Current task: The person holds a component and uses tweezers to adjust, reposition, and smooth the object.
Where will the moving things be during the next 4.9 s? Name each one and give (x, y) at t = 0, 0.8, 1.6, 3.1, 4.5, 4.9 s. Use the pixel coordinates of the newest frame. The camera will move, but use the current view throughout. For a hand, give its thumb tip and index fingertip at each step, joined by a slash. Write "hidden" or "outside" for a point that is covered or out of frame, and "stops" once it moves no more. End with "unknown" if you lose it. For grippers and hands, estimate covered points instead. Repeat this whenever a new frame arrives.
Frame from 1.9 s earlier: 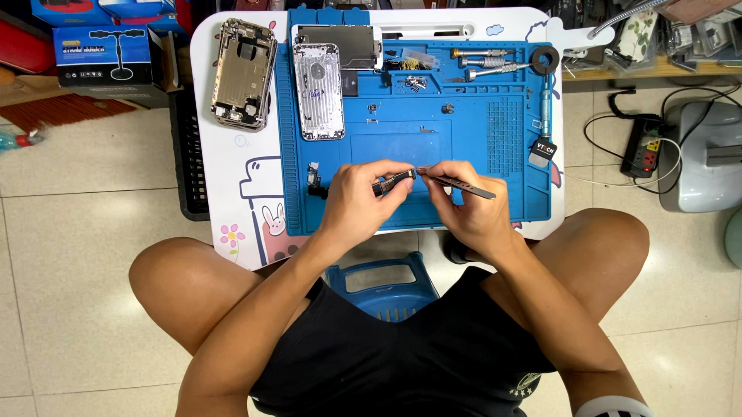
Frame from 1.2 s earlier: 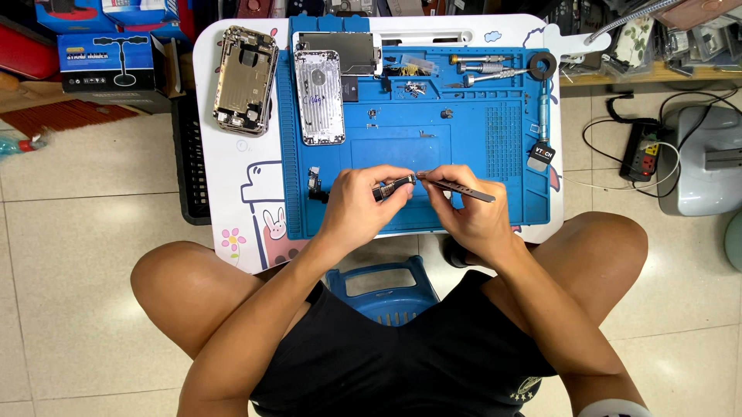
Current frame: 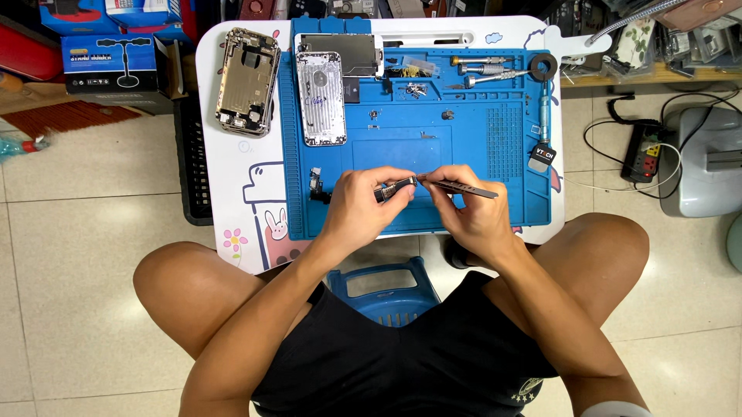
small black phone logic board: (393, 188) (393, 186) (398, 186) (421, 166) stops
metal tweezers: (460, 188) (458, 189) (465, 197) (481, 196) (451, 187) (451, 189)
left hand: (408, 191)/(416, 176) (408, 190)/(416, 176) (404, 193)/(417, 161) (401, 169)/(424, 155) stops
right hand: (426, 179)/(426, 179) (427, 180)/(425, 180) (420, 180)/(427, 174) (440, 181)/(451, 169) (432, 181)/(434, 179) (433, 182)/(435, 182)

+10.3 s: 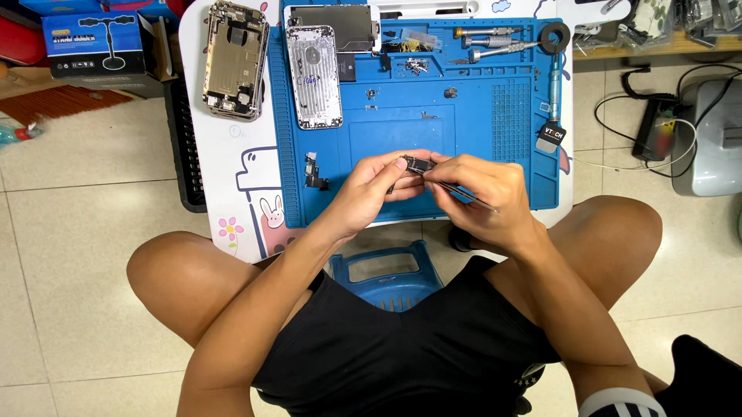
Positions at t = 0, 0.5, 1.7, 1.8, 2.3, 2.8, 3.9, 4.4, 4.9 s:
right hand: (429, 178)/(426, 187) (425, 181)/(427, 180) (427, 177)/(429, 178) (429, 176)/(430, 176) stops

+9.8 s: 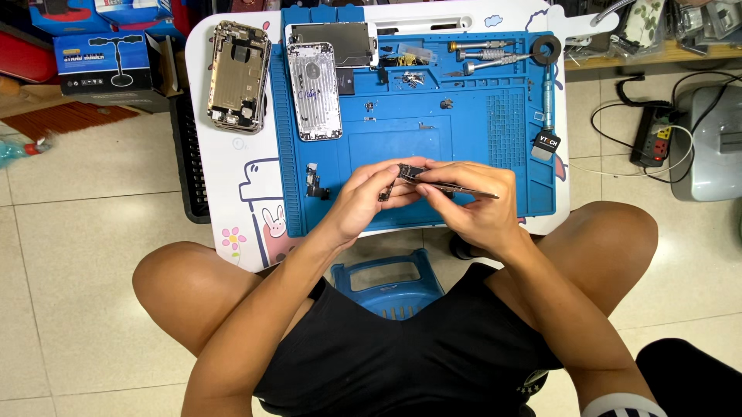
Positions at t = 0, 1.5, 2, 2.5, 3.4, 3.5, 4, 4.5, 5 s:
metal tweezers: (452, 188) (453, 187) (454, 186) (453, 188) (453, 188) (453, 187) (454, 187) (461, 182) (470, 192)
right hand: (420, 183)/(420, 183) (422, 183)/(423, 183) (422, 181)/(422, 182) (423, 183)/(422, 183) (420, 182)/(421, 182) (421, 184)/(422, 184) (421, 183)/(421, 183) (424, 179)/(428, 178) (438, 175)/(440, 177)

